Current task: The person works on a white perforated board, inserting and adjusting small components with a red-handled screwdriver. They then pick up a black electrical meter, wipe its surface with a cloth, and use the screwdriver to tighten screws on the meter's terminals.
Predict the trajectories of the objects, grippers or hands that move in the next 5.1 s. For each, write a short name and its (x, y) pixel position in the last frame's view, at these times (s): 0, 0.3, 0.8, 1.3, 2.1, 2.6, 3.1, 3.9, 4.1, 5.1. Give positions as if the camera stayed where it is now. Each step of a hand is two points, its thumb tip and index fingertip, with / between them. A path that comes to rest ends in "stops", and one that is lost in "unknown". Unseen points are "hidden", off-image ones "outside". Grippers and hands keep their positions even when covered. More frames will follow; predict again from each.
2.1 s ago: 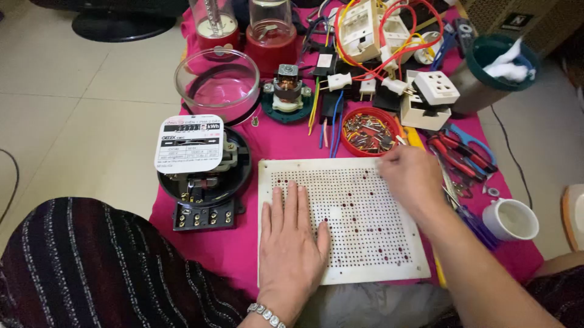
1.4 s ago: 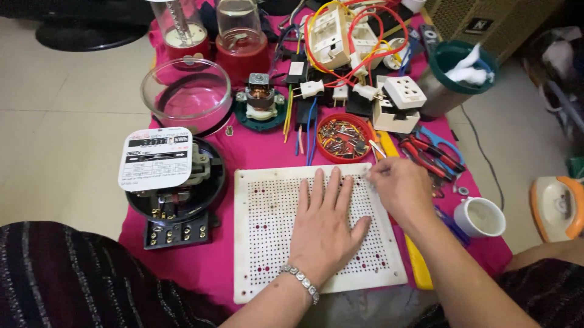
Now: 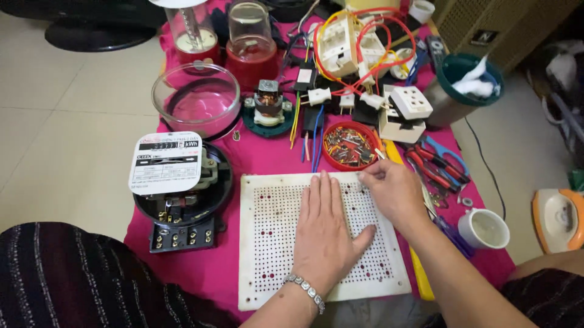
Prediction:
small gray cotton wad: (361, 179) (351, 201) (352, 197) (297, 187) (353, 183) (282, 161) (269, 152) stops
left hand: (372, 227)/(330, 179) (367, 223)/(326, 179) (366, 229)/(327, 182) (343, 248)/(300, 201) (344, 247)/(302, 201) (346, 248)/(309, 202) (311, 216)/(273, 184) (308, 228)/(280, 192) (315, 223)/(281, 188) (329, 229)/(303, 186)
right hand: (365, 178)/(369, 179) (356, 202)/(353, 203) (361, 197)/(360, 192) (307, 188)/(310, 187) (359, 180)/(365, 182) (294, 152)/(295, 152) (381, 178)/(383, 175) (368, 187)/(381, 176) (369, 184)/(383, 167) (334, 203)/(354, 168)

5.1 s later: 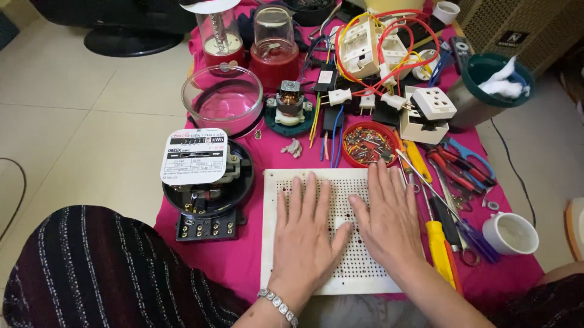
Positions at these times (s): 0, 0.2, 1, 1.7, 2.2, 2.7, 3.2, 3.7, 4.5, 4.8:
left hand: (348, 225)/(323, 180) (346, 223)/(318, 180) (347, 228)/(353, 189) (386, 161)/(375, 122) (358, 139)/(363, 120) (318, 143)/(311, 120) (341, 185)/(340, 194) (321, 210)/(322, 196) stops
right hand: (354, 199)/(375, 166) (349, 202)/(369, 170) (365, 188)/(363, 184) (381, 147)/(336, 136) (386, 116)/(363, 106) (324, 154)/(309, 127) (402, 139)/(405, 138) (398, 137)/(399, 138) (406, 146)/(405, 143) (394, 147)/(392, 143)

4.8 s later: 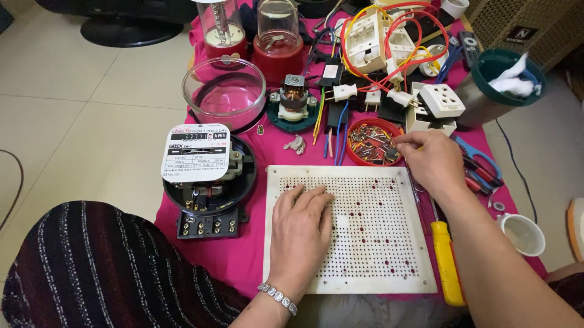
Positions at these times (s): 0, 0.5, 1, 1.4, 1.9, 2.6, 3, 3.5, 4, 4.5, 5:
right hand: (402, 148)/(399, 143) (390, 138)/(390, 135) (387, 136)/(381, 134) (379, 143)/(372, 142) (371, 149)/(366, 146) (402, 149)/(396, 147) (387, 158)/(393, 149) (423, 140)/(426, 139) (395, 149)/(400, 151) (481, 136)/(487, 144) (421, 149)/(420, 146)

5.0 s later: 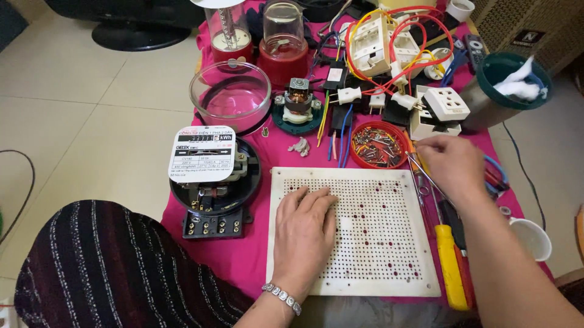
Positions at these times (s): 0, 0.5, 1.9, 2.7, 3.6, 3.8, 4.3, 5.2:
red-handled screwdriver: (425, 210) (425, 210) (425, 210) (423, 206) (383, 233) (383, 235) (389, 242) (397, 247)
left hand: (332, 216)/(333, 201) (331, 216)/(332, 201) (343, 213)/(345, 206) (318, 184)/(319, 179) (292, 174)/(303, 172) (287, 171)/(297, 168) (299, 180)/(311, 184) (306, 179)/(317, 186)
right hand: (424, 151)/(424, 149) (395, 151)/(400, 152) (431, 217)/(437, 218) (422, 204)/(417, 204) (378, 233)/(373, 249) (382, 242)/(373, 257) (392, 250)/(383, 269) (399, 259)/(381, 238)

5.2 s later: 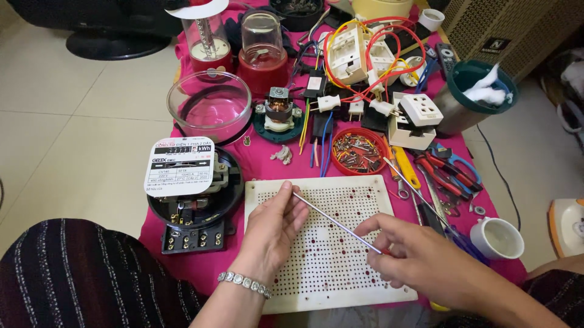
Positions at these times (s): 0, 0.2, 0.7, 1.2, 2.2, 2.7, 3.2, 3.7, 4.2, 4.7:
red-handled screwdriver: (372, 248) (373, 236) (373, 214) (364, 203) (357, 190) (346, 184) (341, 183) (349, 187) (367, 203) (386, 176)
left hand: (285, 184)/(296, 191) (287, 187)/(297, 187) (291, 183)/(298, 180) (287, 185)/(294, 182) (286, 187)/(295, 184) (284, 186)/(292, 184) (283, 189)/(290, 185) (281, 208)/(282, 204) (291, 197)/(292, 192) (280, 193)/(285, 184)
right hand: (375, 259)/(358, 240) (379, 254)/(361, 228) (379, 230)/(362, 212) (371, 217)/(354, 204) (367, 201)/(350, 194) (360, 194)/(343, 189) (352, 194)/(341, 188) (363, 195)/(349, 193) (377, 214)/(355, 212) (411, 161)/(372, 161)

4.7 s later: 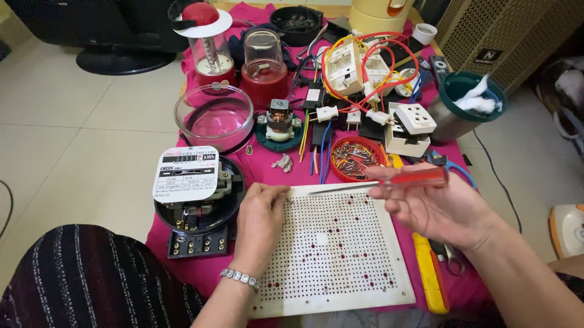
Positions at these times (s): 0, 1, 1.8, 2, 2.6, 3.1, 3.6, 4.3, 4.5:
red-handled screwdriver: (383, 184) (365, 148) (351, 152) (351, 152) (351, 152) (349, 154) (338, 132) (309, 133) (302, 130)
right hand: (407, 169)/(369, 169) (352, 154)/(350, 157) (340, 162)/(345, 159) (341, 163)/(345, 160) (340, 163)/(344, 162) (338, 171)/(342, 167) (313, 159)/(317, 154) (293, 162)/(297, 156) (289, 159)/(293, 157)

